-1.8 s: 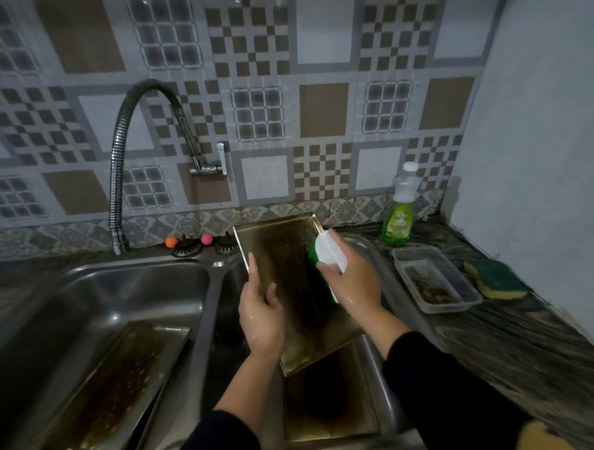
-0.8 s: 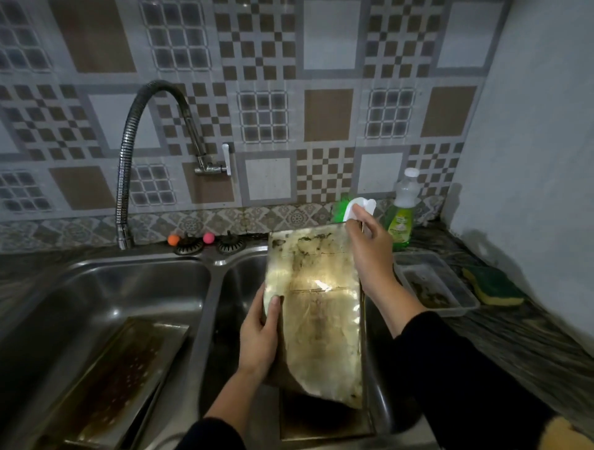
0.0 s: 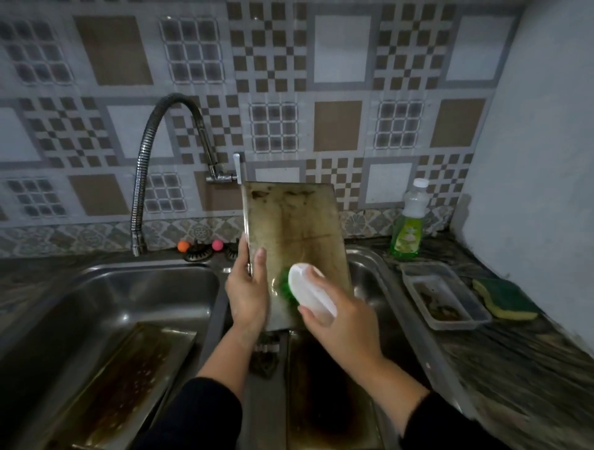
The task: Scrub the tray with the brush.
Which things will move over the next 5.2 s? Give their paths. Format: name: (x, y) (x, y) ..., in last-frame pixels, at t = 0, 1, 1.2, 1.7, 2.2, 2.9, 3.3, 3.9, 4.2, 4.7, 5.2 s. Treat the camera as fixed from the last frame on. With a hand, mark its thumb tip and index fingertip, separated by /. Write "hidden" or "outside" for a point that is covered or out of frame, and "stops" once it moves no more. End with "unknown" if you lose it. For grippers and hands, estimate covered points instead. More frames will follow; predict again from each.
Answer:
white scrub brush with green bristles: (307, 291) (321, 259) (331, 256) (309, 237) (265, 237) (194, 323) (190, 347) (209, 347) (267, 340) (343, 343) (359, 321)
stained metal baking tray: (295, 252) (308, 279) (307, 272) (284, 290) (236, 277) (159, 362) (145, 392) (139, 400) (115, 391) stops
left hand: (263, 248)/(245, 234) (278, 271)/(266, 249) (272, 263)/(258, 244) (260, 281)/(246, 246) (192, 277)/(182, 249) (100, 371)/(84, 350) (93, 405)/(73, 370) (123, 369)/(123, 337) (217, 323)/(226, 302) (291, 383)/(291, 369) (290, 377)/(295, 354)
right hand: (297, 311)/(306, 266) (314, 255)/(332, 225) (327, 248)/(343, 220) (264, 217)/(308, 192) (253, 215)/(253, 200) (176, 317)/(202, 275) (178, 342)/(195, 303) (197, 341)/(212, 304) (254, 332)/(267, 295) (334, 339)/(339, 305) (349, 318)/(351, 287)

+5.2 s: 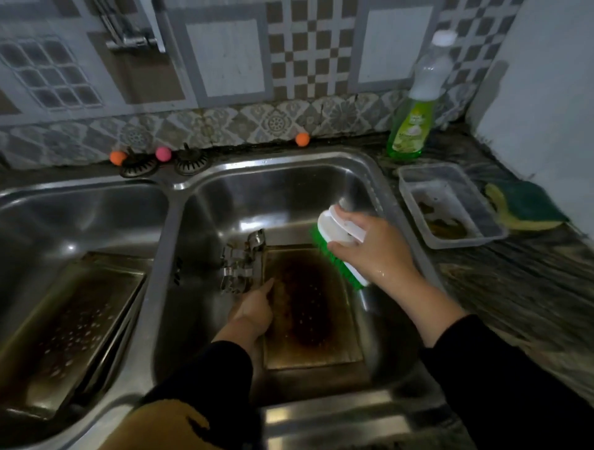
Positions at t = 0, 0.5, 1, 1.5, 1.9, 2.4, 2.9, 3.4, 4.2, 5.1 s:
white scrub brush with green bristles: (341, 244) (446, 193) (445, 187) (328, 174) (314, 160) (273, 191) (230, 248) (270, 275) (354, 140) (275, 203)
stained metal baking tray with dark center: (308, 306) (306, 292) (311, 264) (292, 206) (304, 221) (290, 224) (264, 221) (268, 219) (295, 212) (255, 196)
left hand: (266, 300)/(272, 276) (283, 286)/(263, 241) (282, 259)/(253, 216) (268, 204)/(222, 156) (279, 220)/(239, 170) (248, 214)/(221, 168) (195, 212)/(177, 178) (211, 204)/(187, 164) (259, 220)/(231, 185) (202, 198)/(175, 162)
right hand: (329, 241)/(333, 202) (433, 201)/(440, 158) (431, 195)/(449, 149) (321, 187)/(342, 127) (304, 168)/(327, 113) (264, 205)/(277, 141) (226, 240)/(223, 195) (286, 260)/(276, 216) (330, 116)/(322, 133) (267, 226)/(277, 155)

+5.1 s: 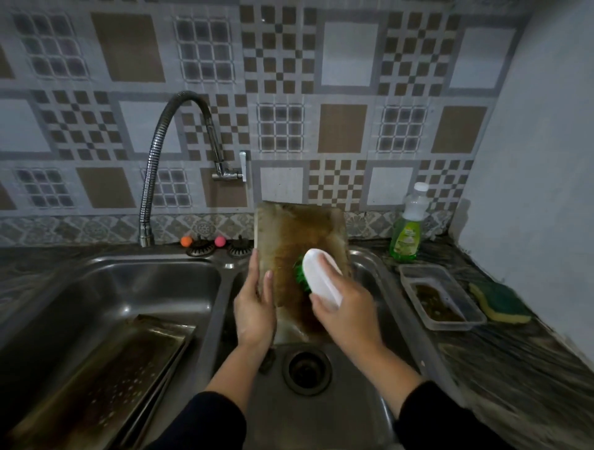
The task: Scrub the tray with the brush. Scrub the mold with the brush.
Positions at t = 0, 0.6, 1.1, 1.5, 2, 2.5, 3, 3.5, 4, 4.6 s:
white scrub brush with green bristles: (318, 278) (315, 231) (341, 237) (290, 225) (245, 264) (205, 306) (187, 321) (201, 320) (285, 323) (325, 323)
stained metal baking tray with dark center: (302, 274) (309, 275) (320, 278) (269, 253) (208, 258) (143, 341) (115, 388) (107, 390) (106, 379) (106, 379)
left hand: (270, 272)/(256, 248) (289, 273)/(279, 242) (292, 273)/(281, 246) (258, 260)/(252, 225) (190, 272)/(182, 250) (109, 323)/(99, 304) (92, 379)/(73, 348) (128, 340)/(135, 322) (255, 333)/(259, 324) (284, 342)/(255, 328)
right hand: (311, 293)/(322, 249) (307, 233)/(331, 197) (332, 235)/(355, 208) (265, 202)/(295, 193) (239, 215)/(242, 216) (178, 286)/(223, 269) (173, 323)/(199, 285) (191, 324)/(210, 283) (277, 324)/(290, 287) (317, 328)/(324, 296)

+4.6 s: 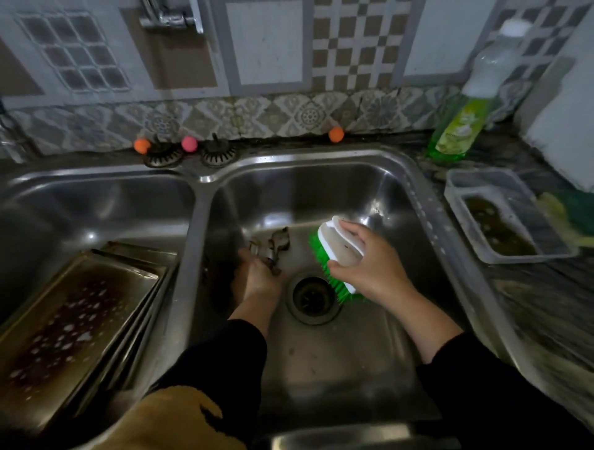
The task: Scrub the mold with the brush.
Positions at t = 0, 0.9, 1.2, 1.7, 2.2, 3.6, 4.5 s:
white scrub brush with green bristles: (338, 256) (503, 199) (402, 231) (384, 231) (388, 236) (359, 260) (359, 226)
gingerbread-man metal cookie mold: (257, 257) (367, 231) (359, 234) (345, 240) (334, 239) (323, 211) (304, 229)
left hand: (285, 270)/(249, 255) (390, 252)/(357, 206) (388, 258)/(360, 208) (371, 263)/(343, 209) (362, 261)/(331, 205) (322, 210)/(329, 186) (320, 220)/(319, 219)
right hand: (327, 263)/(337, 219) (485, 202)/(501, 168) (396, 247)/(393, 197) (379, 241)/(381, 192) (378, 251)/(377, 197) (350, 257)/(366, 220) (347, 253)/(355, 196)

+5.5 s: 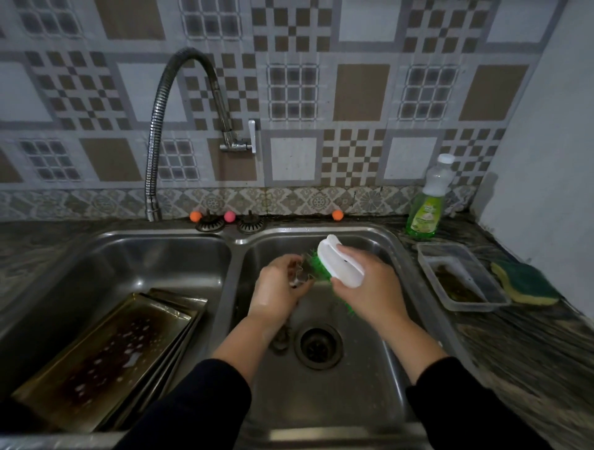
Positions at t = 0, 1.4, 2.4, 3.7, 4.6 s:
white scrub brush with green bristles: (339, 264) (253, 289) (351, 286) (385, 277) (375, 266)
gingerbread-man metal cookie mold: (299, 273) (190, 294) (139, 343) stops
small metal cookie mold: hidden hidden (278, 299) (350, 253) (344, 276)
left hand: (313, 281)/(304, 261) (194, 296)/(189, 277) (296, 304)/(271, 305) (363, 262)/(347, 248) (359, 285)/(341, 267)
right hand: (332, 282)/(335, 245) (248, 293)/(259, 261) (346, 293)/(351, 262) (383, 269)/(386, 255) (370, 274)/(379, 245)

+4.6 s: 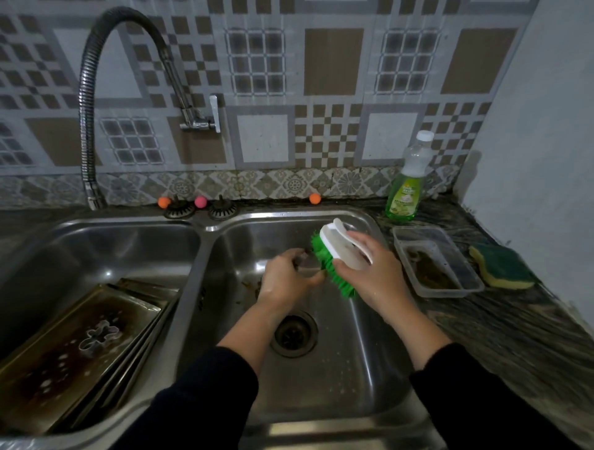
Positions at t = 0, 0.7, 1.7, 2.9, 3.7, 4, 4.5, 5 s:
white scrub brush with green bristles: (339, 252) (296, 258) (205, 262) (302, 278) (431, 241) (428, 241) (363, 268) (354, 245)
small metal cookie mold: (308, 264) (271, 263) (90, 318) (112, 317) stops
rounded metal cookie mold: (251, 323) (251, 323) (251, 323) (252, 317) (323, 260) (336, 264) (326, 270) (317, 260)
left hand: (325, 272)/(308, 254) (290, 275)/(273, 249) (111, 321)/(88, 299) (261, 316)/(253, 306) (333, 272)/(319, 245) (344, 277)/(333, 250) (335, 288)/(325, 263) (319, 260)/(320, 260)
right hand: (333, 262)/(344, 231) (294, 276)/(295, 237) (200, 273)/(206, 242) (296, 286)/(304, 258) (420, 245)/(434, 222) (417, 245)/(429, 219) (355, 275)/(361, 243) (346, 264)/(353, 228)

